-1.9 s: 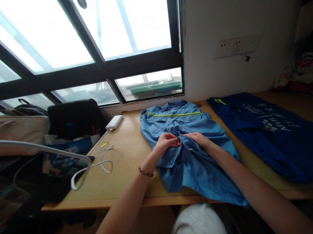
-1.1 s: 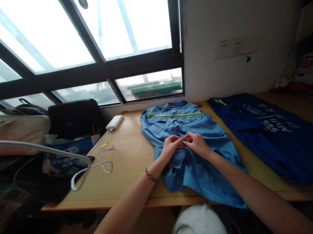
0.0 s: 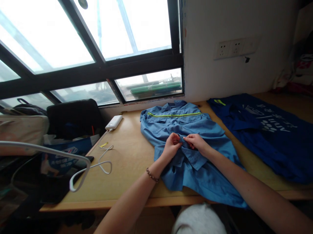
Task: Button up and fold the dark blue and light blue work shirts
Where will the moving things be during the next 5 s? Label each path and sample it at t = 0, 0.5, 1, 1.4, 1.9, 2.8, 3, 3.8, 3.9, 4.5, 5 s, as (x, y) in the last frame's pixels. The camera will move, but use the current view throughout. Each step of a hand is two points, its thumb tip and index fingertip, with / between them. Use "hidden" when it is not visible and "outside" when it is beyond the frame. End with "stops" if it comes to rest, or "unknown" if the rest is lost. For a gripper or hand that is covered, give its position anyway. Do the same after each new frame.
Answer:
light blue work shirt: (187, 144) (182, 137) stops
left hand: (183, 144)/(178, 140) (173, 137)/(172, 132) (175, 159)/(175, 153) (173, 162)/(170, 158) (187, 145)/(184, 145) (187, 142)/(185, 143) (188, 143)/(186, 144) (189, 143)/(183, 144) (188, 143)/(183, 144) (183, 142)/(178, 142) (181, 140)/(176, 139)
right hand: (183, 138)/(187, 142) (185, 154)/(181, 152) (187, 152)/(186, 152) (190, 153)/(189, 152) (190, 141)/(188, 145) (189, 142)/(187, 142) (188, 143)/(188, 144) (188, 146)/(188, 146) (187, 146)/(187, 144) (186, 145)/(184, 139) (185, 147)/(181, 139)

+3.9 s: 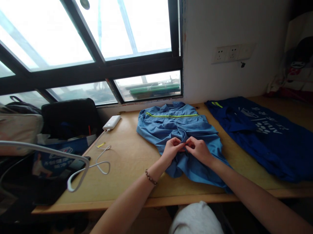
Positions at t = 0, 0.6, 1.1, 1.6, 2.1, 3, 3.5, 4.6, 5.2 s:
left hand: (187, 144)/(182, 144) (181, 142)/(177, 142) (179, 141)/(175, 140) (180, 141)/(177, 139) (179, 141)/(176, 140) (183, 143)/(178, 141) (186, 145)/(180, 142) (185, 144)/(182, 140) (174, 160)/(175, 144)
right hand: (186, 147)/(186, 145) (185, 146)/(183, 140) (184, 147)/(180, 140) (188, 145)/(182, 143) (187, 147)/(181, 146) (185, 143)/(187, 145) unknown

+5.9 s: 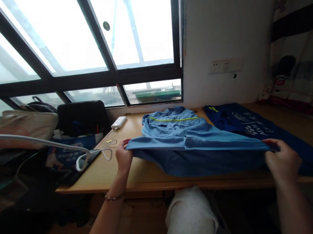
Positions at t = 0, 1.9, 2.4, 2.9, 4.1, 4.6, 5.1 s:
light blue work shirt: (183, 140) (179, 161) (178, 159) stops
left hand: (134, 145)/(133, 140) (170, 136)/(169, 131) (170, 132)/(166, 128) (170, 132)/(167, 129) (135, 133)/(132, 135) (132, 130)/(116, 127) (124, 125)/(128, 124)

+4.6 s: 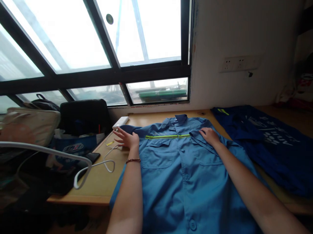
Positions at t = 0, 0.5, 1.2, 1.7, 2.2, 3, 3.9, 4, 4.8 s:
light blue work shirt: (185, 166) (185, 166) (184, 166) (184, 167) (184, 166) (183, 159) stops
left hand: (133, 133)/(116, 129) (125, 127)/(129, 126) (172, 136)/(167, 129) (137, 123)/(147, 126) (159, 133)/(157, 130) (153, 121)/(154, 120) (166, 122)/(163, 119) (168, 124)/(164, 121) (167, 136)/(165, 132)

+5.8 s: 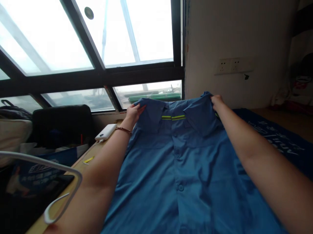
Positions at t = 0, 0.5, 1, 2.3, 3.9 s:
light blue work shirt: (179, 162) (186, 174) (184, 181) stops
left hand: (141, 105)/(141, 103) (132, 147)/(132, 144) (124, 201)/(136, 182) (210, 231)/(208, 232) (132, 220)/(128, 196)

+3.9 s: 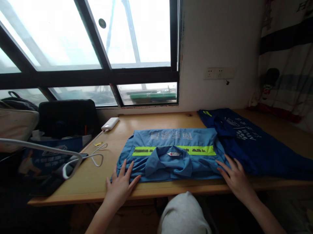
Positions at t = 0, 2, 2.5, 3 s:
light blue work shirt: (174, 154) (231, 159) (267, 101) (254, 130)
right hand: (219, 171)/(217, 162) outside unknown

